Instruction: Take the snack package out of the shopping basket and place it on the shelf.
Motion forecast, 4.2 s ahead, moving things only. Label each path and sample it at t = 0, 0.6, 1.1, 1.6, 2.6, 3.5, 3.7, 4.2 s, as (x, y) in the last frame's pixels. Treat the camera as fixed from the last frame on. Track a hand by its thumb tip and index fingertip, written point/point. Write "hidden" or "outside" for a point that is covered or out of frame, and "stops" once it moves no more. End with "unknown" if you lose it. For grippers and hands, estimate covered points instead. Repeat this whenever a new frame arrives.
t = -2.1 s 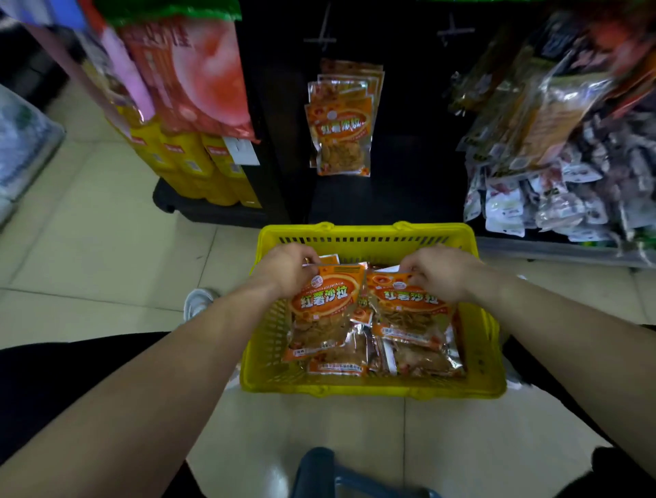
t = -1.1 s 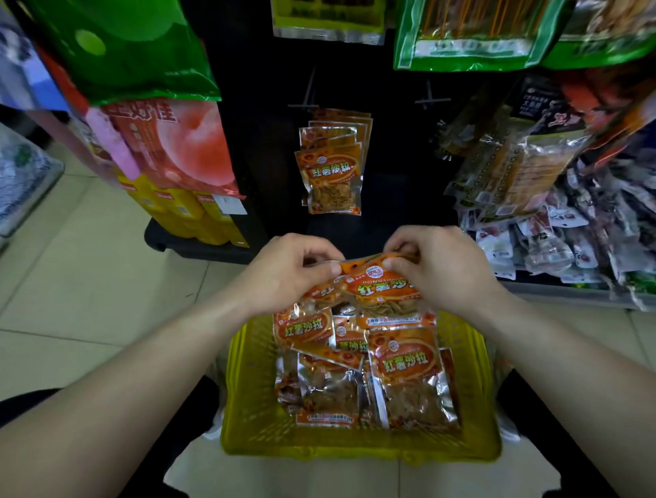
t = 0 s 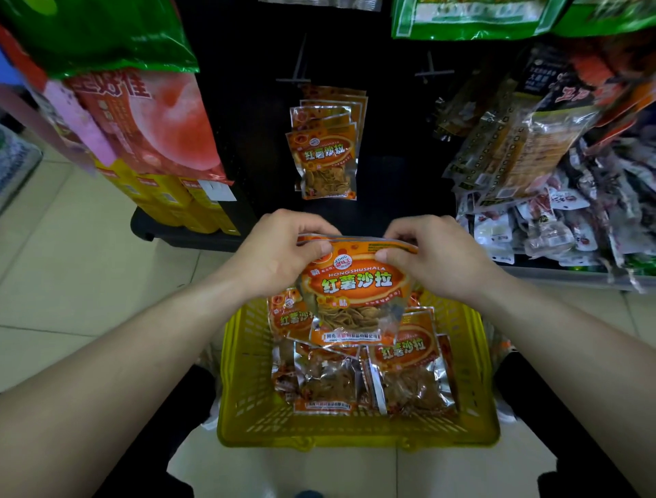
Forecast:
orange snack packet: (356, 291) (351, 294) (343, 291) (357, 295) (333, 193) (321, 183) stops
left hand: (334, 242)/(345, 238) (331, 233)/(347, 230) (336, 240)/(351, 243) (345, 246)/(351, 234) (338, 232)/(335, 207) (326, 218)/(320, 187) (326, 219)/(321, 187) (315, 244)/(313, 212)
right hand: (373, 250)/(387, 257) (371, 245)/(389, 255) (362, 262)/(367, 260) (359, 260)/(375, 266) (331, 166)/(333, 157) (336, 164)/(348, 131) (342, 168)/(355, 131) (369, 217)/(387, 177)

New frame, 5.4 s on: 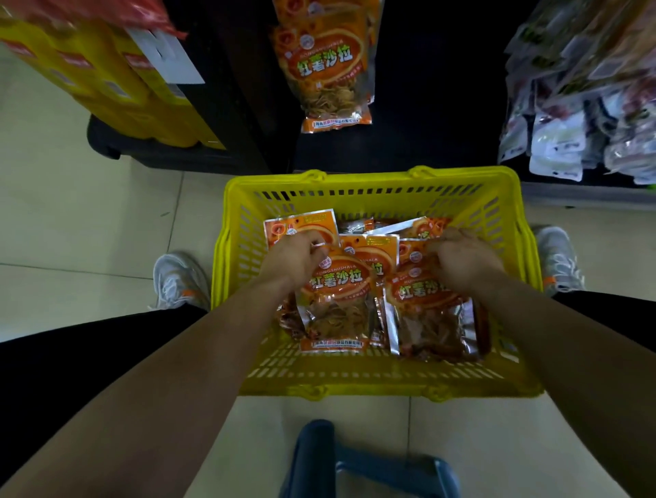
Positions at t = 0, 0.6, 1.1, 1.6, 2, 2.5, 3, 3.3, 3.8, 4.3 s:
orange snack packet: (336, 298) (323, 265) (334, 227) (338, 177) (332, 176) (358, 182) hidden hidden hidden hidden
orange snack packet: (428, 303) (426, 270) (451, 256) (412, 190) (426, 168) (424, 177) (405, 186) (394, 178) (400, 184) (392, 177)
left hand: (327, 246)/(325, 244) (315, 224)/(313, 226) (328, 170)/(326, 183) (388, 112)/(385, 127) (372, 94)/(370, 116) (409, 84)/(415, 98) (390, 65)/(394, 43) (385, 65)/(395, 48) (384, 65)/(399, 52) (394, 94)/(416, 87)
right hand: (426, 265)/(421, 250) (436, 248)/(447, 253) (478, 216)/(503, 223) (432, 116)/(446, 111) (443, 87)/(461, 65) (439, 88)/(470, 93) (428, 73)/(453, 82) (432, 89)/(437, 89) (432, 76)/(449, 95) (407, 123)/(427, 139)

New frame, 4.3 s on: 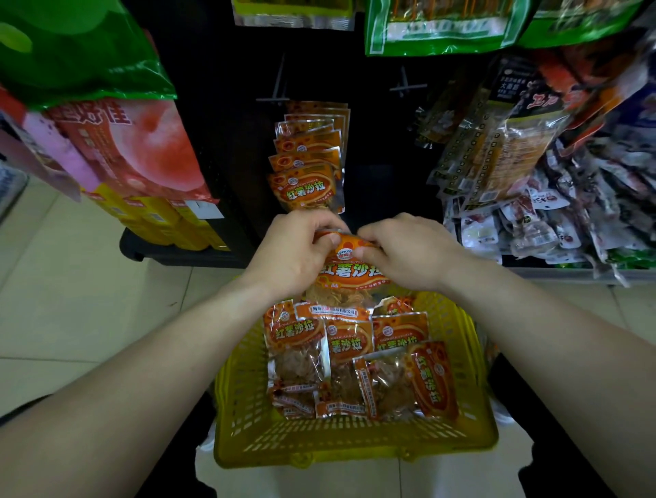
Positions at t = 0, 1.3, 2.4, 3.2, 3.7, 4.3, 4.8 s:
orange snack packet: (346, 277) (308, 220) (306, 214) stops
orange snack packet: (297, 347) (297, 347) (297, 347) (301, 338) (303, 348) (310, 351) (283, 332)
orange snack packet: (346, 365) (346, 365) (346, 365) (345, 361) (349, 358) (358, 331) (360, 317)
left hand: (340, 233)/(352, 229) (327, 247)/(325, 225) (299, 259)/(299, 236) (302, 322)/(292, 299) (314, 347)/(301, 308) (300, 322)/(304, 317) (271, 317)/(275, 314)
right hand: (349, 248)/(362, 256) (302, 194)/(306, 190) (343, 227)/(349, 209) (350, 328)/(352, 311) (367, 320)/(363, 314) (377, 312)/(371, 302) (379, 301)/(362, 293)

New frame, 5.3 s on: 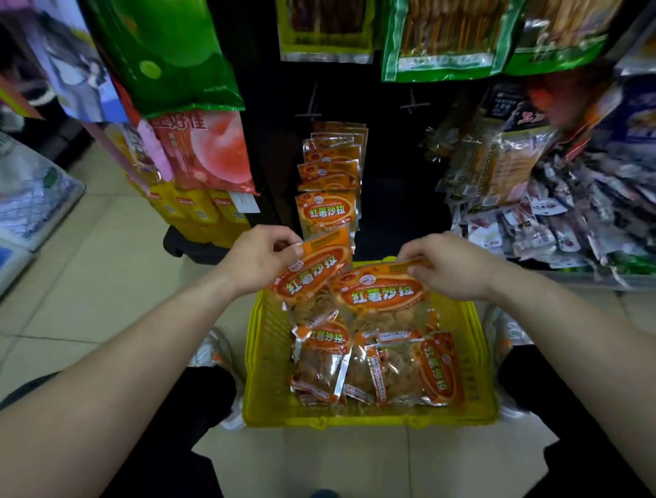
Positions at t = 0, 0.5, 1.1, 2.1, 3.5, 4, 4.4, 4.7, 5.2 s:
orange snack packet: (313, 277) (342, 225) (358, 220) hidden hidden hidden hidden hidden hidden
orange snack packet: (381, 303) (371, 251) (374, 239) (376, 236) (340, 249) (341, 209) (325, 224) stops
left hand: (304, 246)/(303, 254) (336, 209)/(339, 216) (346, 223)/(349, 208) (348, 199)/(354, 189) (309, 212)/(311, 198) (293, 246)/(294, 241) (325, 243)/(331, 242) (328, 242)/(337, 240) (319, 248)/(324, 240)
right hand: (410, 268)/(403, 278) (383, 215)/(390, 212) (384, 198)/(400, 190) (393, 190)/(402, 182) (344, 207)/(350, 215) (336, 177)/(339, 177) (327, 193)/(330, 196) (321, 194)/(322, 196) (318, 198)/(322, 195)

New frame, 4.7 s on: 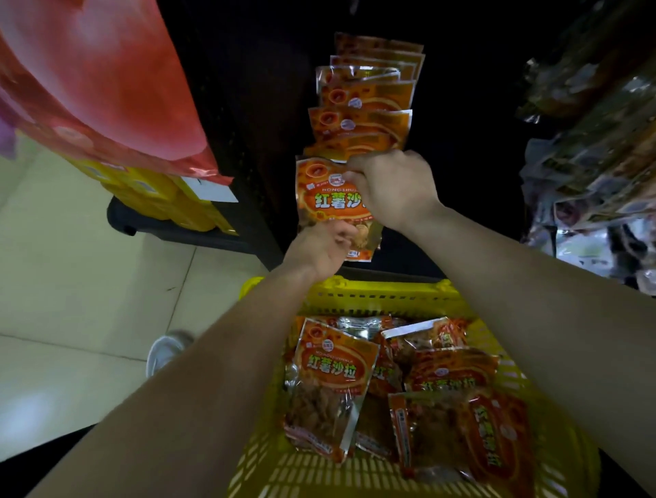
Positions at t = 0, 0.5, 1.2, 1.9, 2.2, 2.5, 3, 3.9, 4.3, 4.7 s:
orange snack packet: (338, 208) (339, 214) (332, 221) (339, 219) stops
orange snack packet: (330, 390) (330, 390) (330, 390) (330, 390) (337, 393) (333, 389) (328, 388) (348, 395) (360, 337) (387, 339)
orange snack packet: (449, 373) (449, 373) (449, 373) (449, 373) (440, 373) (434, 374) (451, 371) (480, 443) (469, 350) (451, 361)
left hand: (348, 242)/(361, 239) (334, 251)/(341, 238) (334, 252)/(336, 237) (339, 367)/(335, 340) (357, 375)/(347, 330) (348, 370)/(349, 327) (325, 355)/(321, 343) (398, 377)/(405, 396) (437, 317)/(451, 342) (447, 320)/(453, 321)
right hand: (346, 169)/(346, 170) (340, 175)/(346, 168) (335, 197)/(346, 163) (462, 349)/(467, 311) (460, 383)/(456, 346) (453, 362)/(451, 348) (461, 345)/(463, 340) (493, 409)/(539, 404) (489, 312)/(511, 294) (463, 325)/(525, 325)

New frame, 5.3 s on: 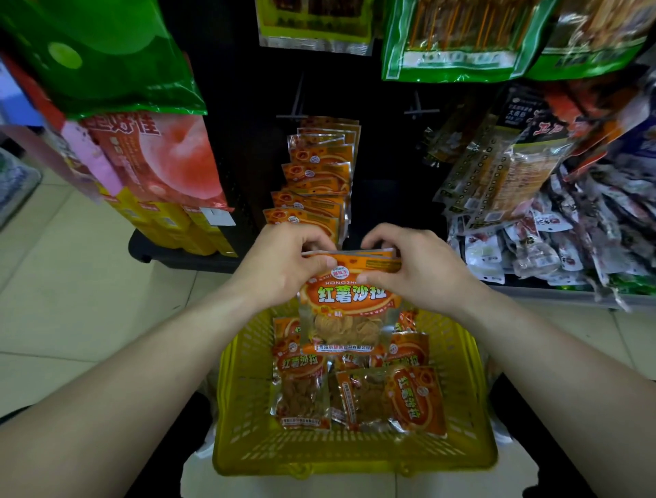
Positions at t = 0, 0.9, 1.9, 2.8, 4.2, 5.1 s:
orange snack packet: (348, 304) (346, 289) (348, 292) (359, 311) (388, 165) (393, 182)
left hand: (338, 260)/(339, 258) (328, 252)/(333, 232) (334, 244)/(335, 240) (361, 261)/(365, 260) (395, 202)/(383, 173) (365, 308)/(358, 273)
right hand: (356, 276)/(364, 250) (368, 242)/(400, 255) (369, 247)/(385, 251) (372, 267)/(371, 269) (400, 152)/(401, 131) (421, 282)/(420, 263)

